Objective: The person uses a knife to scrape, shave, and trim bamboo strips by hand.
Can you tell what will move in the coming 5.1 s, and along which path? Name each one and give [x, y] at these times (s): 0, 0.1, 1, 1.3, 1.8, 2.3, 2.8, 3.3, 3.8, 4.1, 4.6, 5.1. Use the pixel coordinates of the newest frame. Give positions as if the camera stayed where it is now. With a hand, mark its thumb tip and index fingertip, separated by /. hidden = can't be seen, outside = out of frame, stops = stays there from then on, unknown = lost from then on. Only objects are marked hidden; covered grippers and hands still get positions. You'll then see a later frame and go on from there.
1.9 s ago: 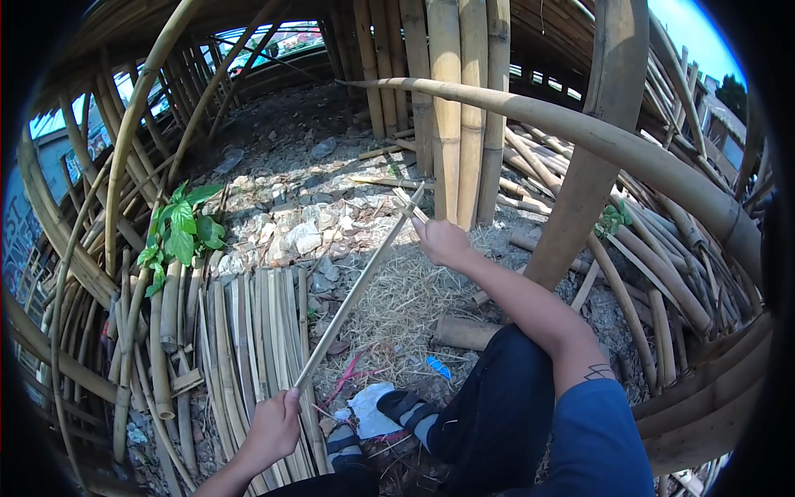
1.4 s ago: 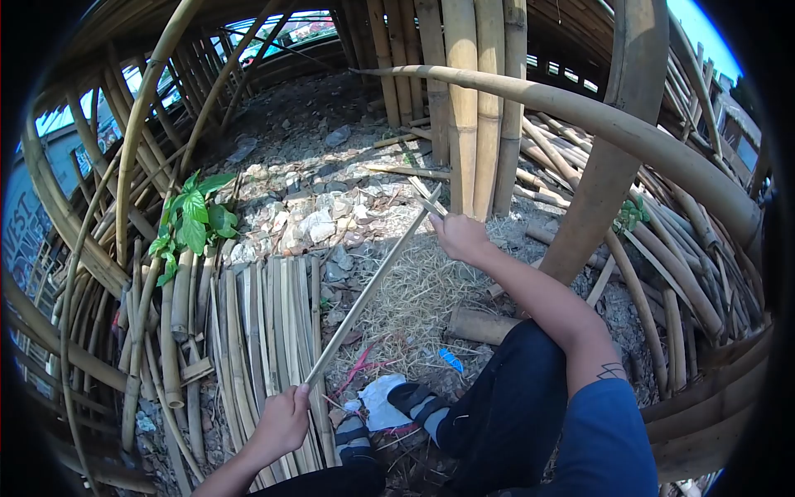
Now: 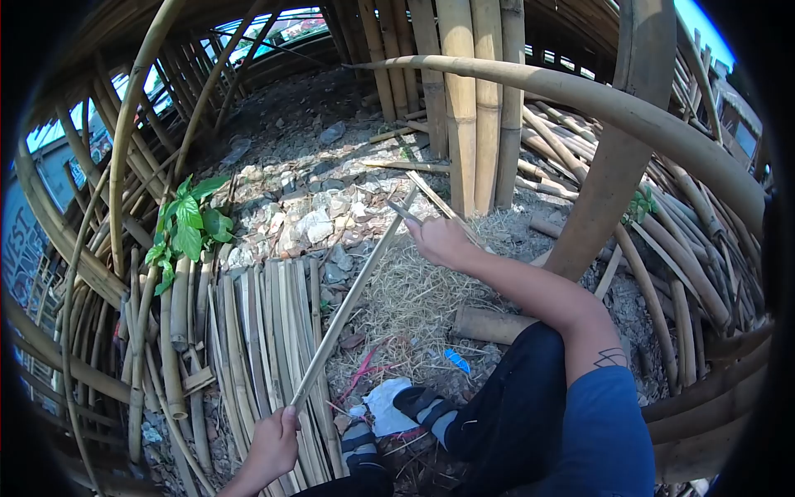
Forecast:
pale split bamboo strip: [335, 327] [337, 336] [320, 346] [343, 368] [371, 360] stops
green-handled knife: [412, 220] [395, 250] [456, 210] [475, 278] [459, 346] [491, 313] [498, 299] stops
short bamboo baton: hidden hidden hidden hidden [517, 373] [509, 356] [543, 326] [528, 272] [523, 286] [529, 282] [519, 288] [523, 289]
left hand: [291, 406]/[297, 429] [291, 410]/[296, 432] [290, 394]/[298, 414] [323, 409]/[323, 419] [440, 370]/[436, 356] [492, 321]/[488, 315] [497, 305]/[494, 298] stops
right hand: [404, 230]/[428, 238] [404, 244]/[427, 244] [471, 190]/[443, 222] [475, 275]/[468, 290] [454, 353]/[451, 348] [495, 359]/[506, 351] [525, 345]/[542, 329] [525, 295]/[537, 276] [528, 304]/[537, 282] [526, 302]/[537, 281] [521, 307]/[532, 288] [521, 311]/[531, 293]

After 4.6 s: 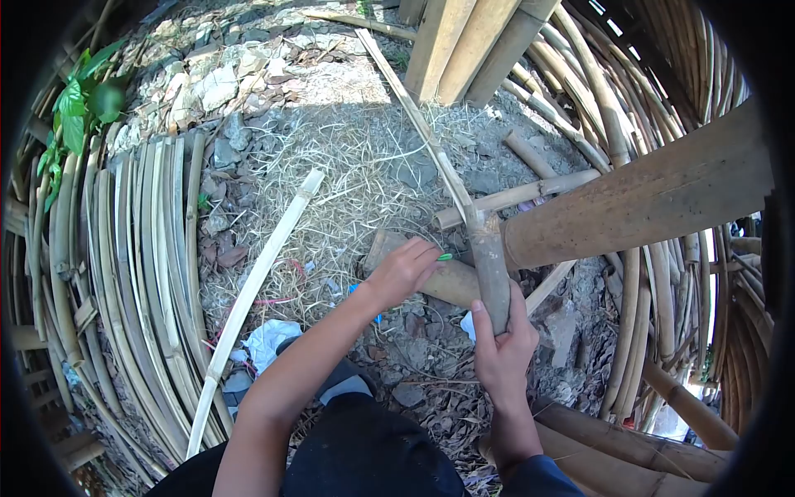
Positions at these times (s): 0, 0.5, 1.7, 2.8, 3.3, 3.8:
pale split bamboo strip: [240, 311] [240, 311] [240, 311] [238, 325] [158, 267] [89, 185]
green-handled knife: [447, 257] [445, 257] [379, 230] [372, 298] [427, 209] hidden
left hand: [437, 266]/[440, 255] [435, 264]/[439, 251] [378, 246]/[374, 230] [233, 367]/[216, 348] [164, 413]/[139, 388] [89, 446]/[58, 408]
right hand: [484, 306]/[512, 278] [481, 310]/[506, 281] [423, 366]/[434, 348] [366, 297]/[359, 316] [444, 183]/[387, 210] unknown

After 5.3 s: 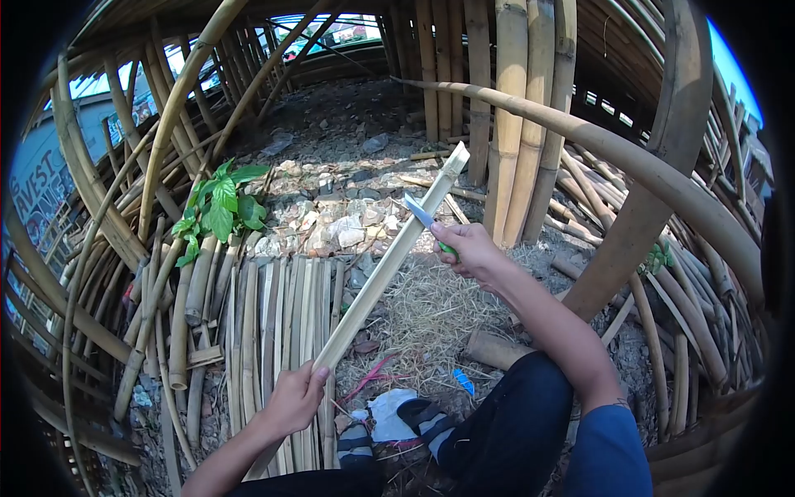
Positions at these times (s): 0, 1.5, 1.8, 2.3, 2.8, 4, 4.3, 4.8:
pale split bamboo strip: [365, 299] [362, 302] [368, 285] [359, 298] [354, 295] [361, 294] [350, 290] [347, 296]
green-handled knife: [434, 227] [457, 215] [372, 306] [383, 295] [382, 285] [445, 227] [366, 299] [399, 253]
left hand: [324, 368]/[321, 386] [314, 370]/[307, 386] [323, 357]/[313, 373] [321, 360]/[313, 375] [317, 359]/[306, 378] [312, 370]/[302, 387] [313, 359]/[314, 385] [311, 364]/[312, 391]
right hand: [433, 224]/[436, 250] [458, 213]/[461, 238] [369, 304]/[389, 325] [380, 290]/[400, 316] [379, 284]/[397, 305] [446, 225]/[452, 254] [367, 300]/[389, 324] [397, 250]/[412, 281]

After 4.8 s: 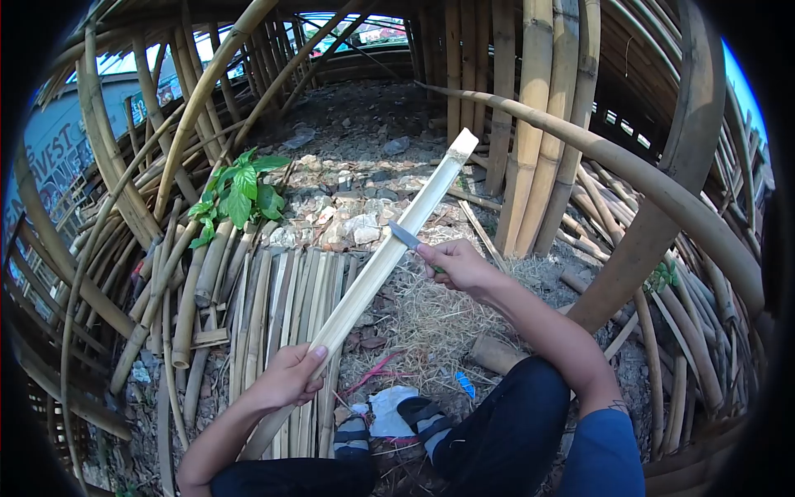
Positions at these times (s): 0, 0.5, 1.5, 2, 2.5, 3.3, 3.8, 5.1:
pale split bamboo strip: [365, 285] [367, 277] [365, 280] [369, 288] [370, 305] [363, 306] stops
green-handled knife: [419, 247] [383, 296] [418, 254] [448, 229] [477, 217] [454, 238] [443, 245] [512, 204]
left hand: [324, 345]/[322, 373] [321, 343]/[321, 371] [320, 345]/[318, 376] [320, 352]/[316, 383] [317, 364]/[314, 391] [311, 366]/[305, 397] [312, 370]/[307, 399] [303, 372]/[300, 399]
right hand: [417, 244]/[429, 274] [381, 291]/[404, 318] [420, 258]/[431, 277] [450, 230]/[463, 255] [478, 214]/[484, 240] [454, 233]/[466, 261] [443, 244]/[459, 276] [502, 205]/[503, 231]

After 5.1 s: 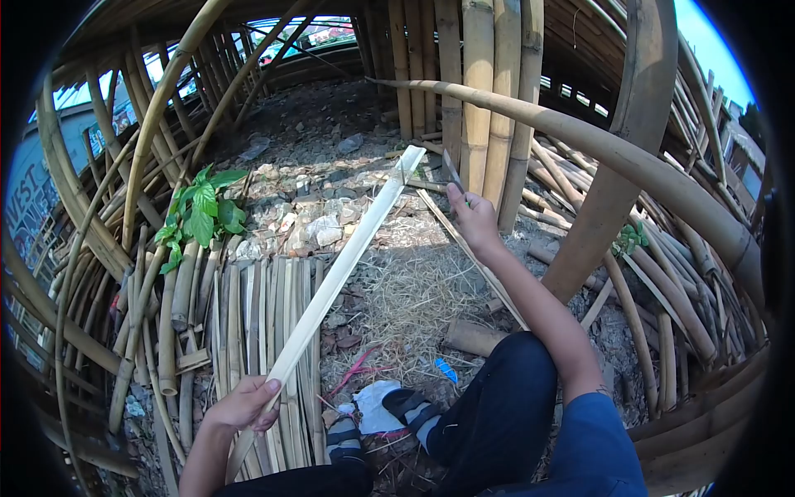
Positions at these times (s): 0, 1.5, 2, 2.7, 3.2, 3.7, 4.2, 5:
pale split bamboo strip: [320, 304] [339, 311] [335, 315] [337, 308] [332, 299] [334, 307] [325, 302] [323, 311]
green-handled knife: [458, 185] [448, 204] [444, 217] [442, 204] [447, 205] [435, 206] [437, 204] [433, 216]
left hand: [275, 378]/[277, 405] [289, 382]/[294, 400] [281, 384]/[278, 415] [290, 382]/[284, 400] [284, 377]/[283, 396] [287, 377]/[281, 399] [280, 371]/[276, 393] [287, 371]/[283, 392]
right hand: [447, 188]/[454, 214] [433, 202]/[432, 213] [433, 199]/[429, 207] [436, 213]/[447, 213] [440, 209]/[448, 212] [433, 221]/[436, 219] [442, 213]/[446, 213] [430, 214]/[440, 221]

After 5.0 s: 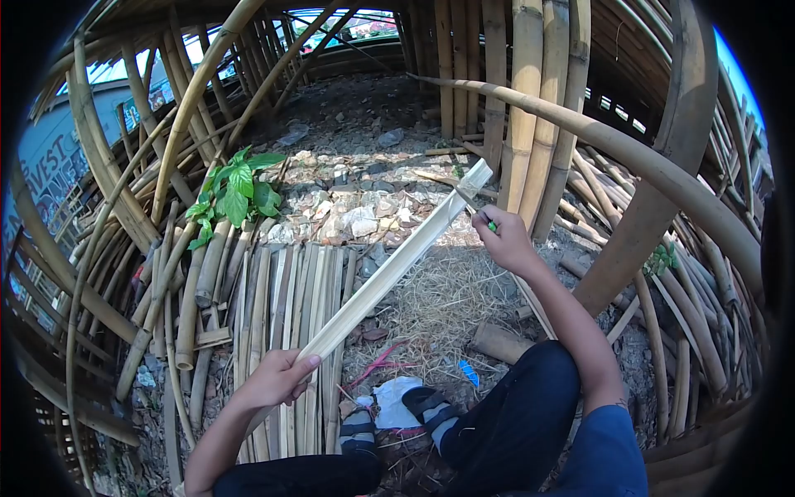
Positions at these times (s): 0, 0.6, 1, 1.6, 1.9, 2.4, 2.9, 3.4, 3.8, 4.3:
pale split bamboo strip: [363, 301] [364, 303] [366, 304] [364, 302] [365, 308] [371, 311] [372, 311] [349, 305] [329, 292] [327, 290]
green-handled knife: [481, 216] [478, 215] [497, 206] [485, 212] [481, 216] [474, 220] [475, 219] [526, 193] [496, 220] [478, 237]
left hand: [318, 358]/[311, 379] [318, 360]/[312, 382] [317, 362]/[311, 383] [316, 361]/[310, 383] [319, 363]/[309, 385] [324, 365]/[313, 388] [326, 364]/[316, 386] [311, 360]/[304, 383] [302, 341]/[295, 368] [300, 340]/[294, 366]
right hand: [479, 214]/[487, 222] [472, 220]/[479, 226] [494, 212]/[496, 209] [480, 215]/[487, 210] [478, 224]/[484, 220] [475, 229]/[484, 226] [475, 228]/[486, 226] [518, 199]/[523, 204] [480, 234]/[498, 216] [489, 253]/[481, 240]

